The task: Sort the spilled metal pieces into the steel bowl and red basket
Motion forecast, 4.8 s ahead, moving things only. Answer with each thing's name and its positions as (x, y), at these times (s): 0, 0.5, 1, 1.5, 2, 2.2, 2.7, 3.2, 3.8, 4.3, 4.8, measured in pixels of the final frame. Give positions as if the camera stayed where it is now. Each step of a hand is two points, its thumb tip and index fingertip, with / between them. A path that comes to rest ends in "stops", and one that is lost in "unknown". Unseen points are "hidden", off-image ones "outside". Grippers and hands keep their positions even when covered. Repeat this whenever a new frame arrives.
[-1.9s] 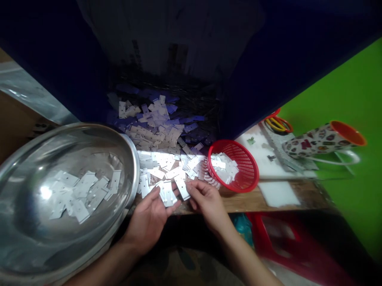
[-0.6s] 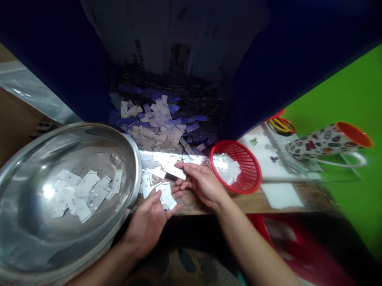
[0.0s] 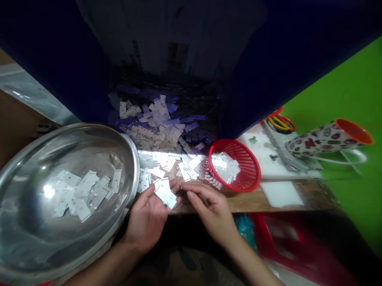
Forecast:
small stack of metal plates: (165, 192) (171, 193) (231, 167) hidden hidden hidden hidden hidden hidden hidden hidden
flat metal plate: hidden hidden (158, 188) (158, 188) (171, 180) (178, 180) (163, 191) (160, 190) (161, 191) hidden hidden
flat metal plate: hidden hidden hidden hidden hidden hidden hidden (162, 161) (174, 178) hidden hidden
left hand: (157, 184)/(169, 175) (159, 184)/(177, 176) (185, 210)/(190, 208) (188, 222)/(193, 230) (173, 200)/(179, 198) (176, 199)/(179, 193) (156, 182)/(168, 176) (151, 181)/(163, 174) (152, 183)/(163, 173) (154, 185)/(163, 176) (153, 184)/(164, 176)
right hand: (189, 193)/(181, 188) (174, 197)/(174, 201) (230, 166)/(232, 165) (170, 187)/(172, 183) (177, 182)/(180, 181) (185, 184)/(188, 181) (182, 180)/(178, 180) (167, 165)/(169, 166) (183, 180)/(180, 183) (181, 164)/(176, 159) (175, 157)/(176, 157)

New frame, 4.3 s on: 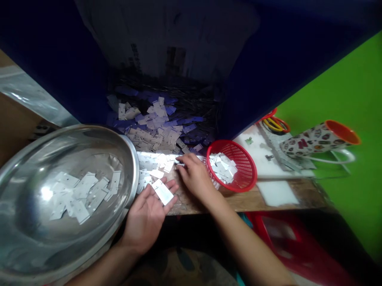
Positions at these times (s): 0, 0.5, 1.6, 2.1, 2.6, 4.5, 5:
right hand: (180, 165)/(175, 160) (174, 157)/(175, 158) (173, 170)/(174, 175) (172, 167)/(170, 169) (171, 169)/(172, 169) (166, 183)/(156, 177) (189, 184)/(188, 185)

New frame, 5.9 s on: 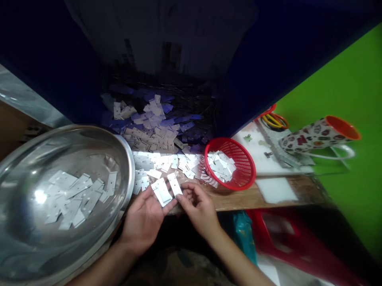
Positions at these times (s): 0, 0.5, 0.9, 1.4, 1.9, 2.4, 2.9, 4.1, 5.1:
flat metal plate: hidden hidden hidden (163, 164) (171, 182) hidden hidden hidden hidden
left hand: (154, 185)/(162, 171) (153, 186)/(167, 178) (153, 186)/(165, 178) (151, 186)/(161, 175) (150, 186)/(160, 174) (150, 187)/(161, 176) (149, 184)/(159, 175) (151, 184)/(162, 173) unknown
right hand: (179, 195)/(181, 188) (174, 205)/(171, 199) (174, 170)/(170, 167) (170, 166)/(172, 166) (178, 192)/(174, 188) (177, 170)/(172, 167) (170, 164)/(169, 162) (175, 198)/(170, 197) (168, 180)/(168, 181)

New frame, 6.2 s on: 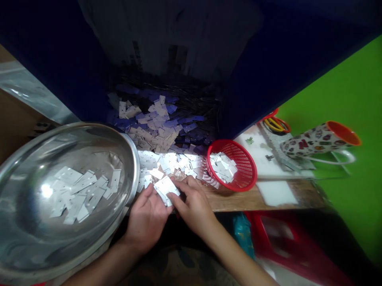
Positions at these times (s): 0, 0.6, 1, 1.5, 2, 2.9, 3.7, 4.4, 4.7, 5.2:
stack of metal plates: (167, 190) (164, 191) (169, 196) (175, 201) (224, 159) hidden hidden hidden hidden hidden
handful of metal plates: hidden hidden hidden hidden hidden (145, 159) (173, 176) (169, 187) (166, 184) (176, 193)
flat metal plate: hidden hidden hidden hidden hidden hidden hidden hidden (172, 188) (183, 182)
right hand: (171, 194)/(169, 181) (176, 194)/(175, 195) (127, 197)/(126, 200) (171, 205)/(168, 203) (224, 159)/(227, 160) (143, 167)/(148, 158) (172, 178)/(177, 171) (178, 198)/(179, 190) (179, 195)/(176, 192) (191, 183)/(188, 190)

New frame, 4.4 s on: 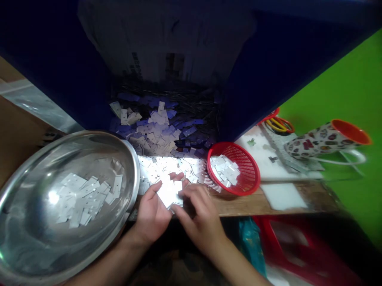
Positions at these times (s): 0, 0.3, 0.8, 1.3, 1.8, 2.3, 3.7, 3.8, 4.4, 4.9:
handful of metal plates: (169, 192) (167, 189) (175, 199) (176, 197) (170, 196) (174, 198) (170, 195) stops
flat metal plate: hidden (173, 193) (183, 187) hidden hidden hidden hidden hidden hidden hidden
flat metal plate: hidden hidden hidden hidden (178, 189) (191, 185) hidden hidden hidden hidden
left hand: (164, 180)/(175, 173) (167, 184)/(175, 173) (178, 191)/(182, 176) (177, 192)/(172, 173) (178, 190)/(174, 172) (174, 191)/(171, 173) (172, 190)/(173, 174) (172, 189)/(172, 173) (174, 191)/(173, 175) (173, 190)/(169, 174)
right hand: (178, 204)/(178, 195) (179, 201)/(176, 197) (191, 188)/(188, 195) (234, 181)/(234, 170) (187, 198)/(185, 193) (199, 187)/(198, 202) (201, 186)/(194, 203) (203, 188)/(196, 204) (195, 211)/(181, 201) (207, 185)/(202, 191)

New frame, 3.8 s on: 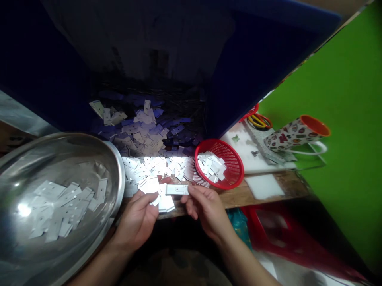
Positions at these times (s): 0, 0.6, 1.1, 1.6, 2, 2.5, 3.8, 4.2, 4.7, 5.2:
handful of metal plates: (158, 195) (157, 194) (156, 195) (158, 196) (165, 203) (162, 203) (161, 201) (161, 198) (156, 195) (162, 200)
flat metal plate: hidden hidden (182, 186) (222, 165) hidden hidden hidden hidden hidden hidden
flat metal plate: hidden hidden hidden hidden hidden hidden hidden hidden (162, 189) (172, 185)
left hand: (159, 189)/(159, 172) (161, 190)/(160, 174) (161, 190)/(157, 173) (159, 192)/(164, 179) (171, 201)/(172, 188) (169, 197)/(172, 185) (163, 194)/(167, 185) (158, 187)/(170, 180) (158, 188)/(167, 177) (160, 188)/(162, 175)
right hand: (190, 185)/(183, 201) (183, 209)/(169, 200) (194, 182)/(190, 188) (236, 170)/(235, 163) (169, 194)/(165, 184) (175, 193)/(176, 192) (214, 178)/(211, 170) (158, 211)/(165, 191) (171, 197)/(168, 190) (179, 183)/(180, 195)

